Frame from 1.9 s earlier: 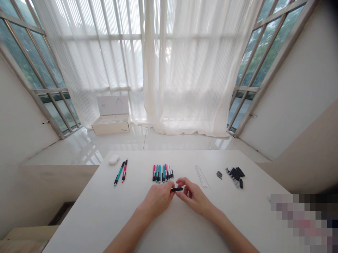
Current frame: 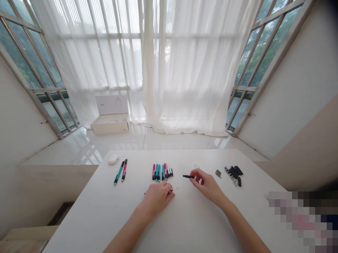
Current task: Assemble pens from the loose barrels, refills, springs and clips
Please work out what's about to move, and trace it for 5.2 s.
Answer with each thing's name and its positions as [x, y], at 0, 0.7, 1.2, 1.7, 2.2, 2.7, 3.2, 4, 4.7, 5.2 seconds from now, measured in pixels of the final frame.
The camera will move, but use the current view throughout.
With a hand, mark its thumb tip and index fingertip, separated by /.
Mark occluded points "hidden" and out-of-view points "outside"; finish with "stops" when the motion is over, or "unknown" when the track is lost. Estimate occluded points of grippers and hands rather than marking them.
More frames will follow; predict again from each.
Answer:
red pen barrel: [158, 191] hidden hidden hidden hidden hidden hidden hidden [149, 169] [147, 172]
black pen grip section: [188, 176] [243, 174] [244, 183] stops
white pen refill: [174, 189] [175, 190] [176, 191] [177, 187] [179, 194] [179, 188] [182, 186] [183, 184] [208, 175] [207, 176]
small pen spring: hidden hidden hidden hidden [185, 194] [195, 179] [220, 174] [220, 177] hidden hidden
left hand: [172, 193]/[170, 194] [171, 194]/[172, 195] [172, 194]/[172, 195] [172, 192]/[176, 190] [180, 197]/[179, 197] [179, 196]/[179, 193] [174, 191]/[180, 190] [178, 193]/[180, 195] [152, 167]/[149, 162] [149, 166]/[147, 167]
right hand: [191, 179]/[191, 178] [238, 170]/[240, 172] [244, 181]/[249, 185] [206, 172]/[205, 175] [179, 195]/[182, 203] [199, 183]/[197, 184] [219, 176]/[219, 178] [186, 182]/[184, 185] [207, 173]/[205, 174] [207, 175]/[206, 176]

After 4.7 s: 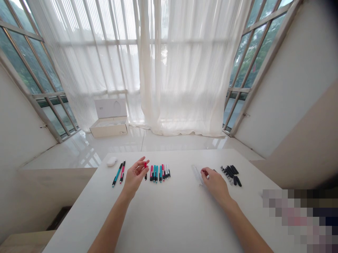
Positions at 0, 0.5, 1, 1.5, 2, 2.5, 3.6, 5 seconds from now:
red pen barrel: [122, 174] [122, 174] [122, 174] [128, 173] [153, 172] [169, 191] [168, 190] [166, 192]
black pen grip section: [124, 164] [124, 164] [124, 164] [130, 165] [159, 167] [176, 191] [175, 190] [173, 191]
silver pen tip: hidden hidden hidden hidden [162, 165] [181, 191] [179, 190] [177, 190]
left hand: [148, 168]/[146, 163] [147, 168]/[145, 169] [135, 171]/[137, 166] [127, 179]/[134, 172] [152, 177]/[157, 172] [170, 195]/[172, 193] [170, 191]/[170, 192] [172, 195]/[171, 193]
right hand: [204, 173]/[202, 175] [204, 176]/[203, 176] [201, 176]/[199, 177] [200, 175]/[199, 177] [191, 174]/[190, 177] [179, 189]/[185, 198] [180, 190]/[180, 196] [179, 192]/[176, 193]

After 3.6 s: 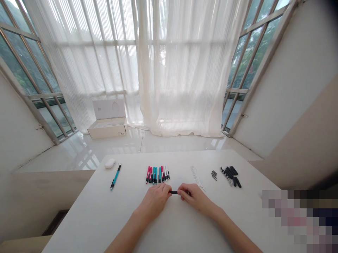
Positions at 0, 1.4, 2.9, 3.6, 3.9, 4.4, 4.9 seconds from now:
red pen barrel: [167, 193] [166, 195] [155, 195] [154, 196] [155, 196] hidden hidden
silver pen tip: [178, 193] [177, 193] [225, 185] [231, 187] stops
right hand: [179, 192]/[180, 199] [179, 194]/[175, 195] [228, 188]/[224, 188] [234, 194]/[232, 193] unknown

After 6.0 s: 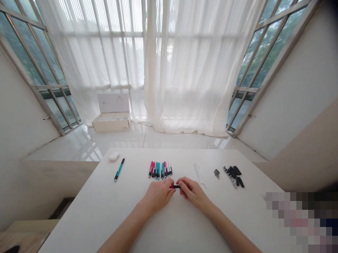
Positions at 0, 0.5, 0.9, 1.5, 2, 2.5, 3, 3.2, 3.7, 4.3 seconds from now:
red pen barrel: [171, 187] [171, 186] [171, 185] [164, 186] [159, 186] stops
black pen grip section: [177, 187] [177, 186] [178, 185] [183, 179] [181, 180] [214, 164] [247, 176] [248, 180] [248, 182] [249, 186]
right hand: [179, 184]/[176, 187] [179, 184]/[178, 187] [180, 187]/[179, 185] [184, 179]/[183, 178] [183, 180]/[182, 179] [217, 166]/[218, 162] [244, 176]/[243, 174] [245, 180]/[245, 178] [229, 167]/[229, 167] [183, 183]/[181, 184]

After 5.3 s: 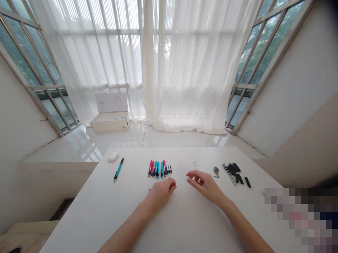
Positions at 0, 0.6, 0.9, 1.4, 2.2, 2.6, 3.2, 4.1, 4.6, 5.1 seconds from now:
red pen barrel: [161, 188] [162, 188] [160, 183] [155, 173] [148, 168] stops
teal pen barrel: [118, 171] [118, 171] [118, 171] [118, 171] [118, 171] [118, 167] [169, 181] [170, 188] stops
black pen grip section: [122, 161] [122, 161] [122, 161] [122, 161] [122, 161] [122, 162] [178, 179] [178, 187] stops
white pen refill: [179, 184] [185, 179] [198, 168] [203, 174] [204, 175] [204, 175] hidden hidden hidden hidden
silver pen tip: hidden hidden hidden hidden hidden hidden [184, 177] [182, 187] stops
left hand: [174, 187]/[175, 189] [177, 190]/[177, 192] [170, 184]/[176, 184] [155, 166]/[155, 162] [147, 171]/[146, 162] [121, 166]/[122, 161] [166, 183]/[174, 178] [173, 188]/[171, 191] [174, 190]/[171, 189] [175, 191]/[175, 187]
right hand: [190, 179]/[189, 178] [184, 180]/[183, 182] [197, 169]/[195, 173] [205, 173]/[203, 173] [204, 174]/[203, 175] [205, 172]/[203, 174] [186, 182]/[184, 184] [182, 189]/[184, 195] [181, 188]/[180, 188] [181, 188]/[180, 189]

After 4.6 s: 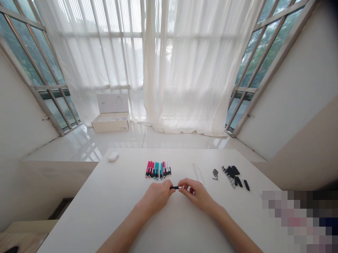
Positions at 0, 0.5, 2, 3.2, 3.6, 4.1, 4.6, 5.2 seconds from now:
teal pen barrel: [167, 188] [168, 189] [168, 189] [166, 186] [167, 186] [167, 185] [167, 186] [161, 186]
black pen grip section: [175, 188] [175, 188] [175, 189] [172, 186] [173, 186] [174, 184] [173, 186] [180, 180]
silver pen tip: [180, 188] [181, 188] [232, 185] [235, 189] stops
left hand: [173, 191]/[170, 190] [174, 192]/[174, 188] [172, 190]/[174, 190] [172, 188]/[172, 187] [172, 190]/[171, 187] [172, 188]/[171, 186] [171, 189]/[171, 187] [168, 185]/[173, 180]
right hand: [180, 189]/[179, 189] [180, 189]/[179, 190] [230, 184]/[236, 190] [176, 189]/[175, 187] [176, 187]/[175, 189] [176, 186]/[175, 188] [177, 185]/[176, 187] [183, 179]/[182, 178]

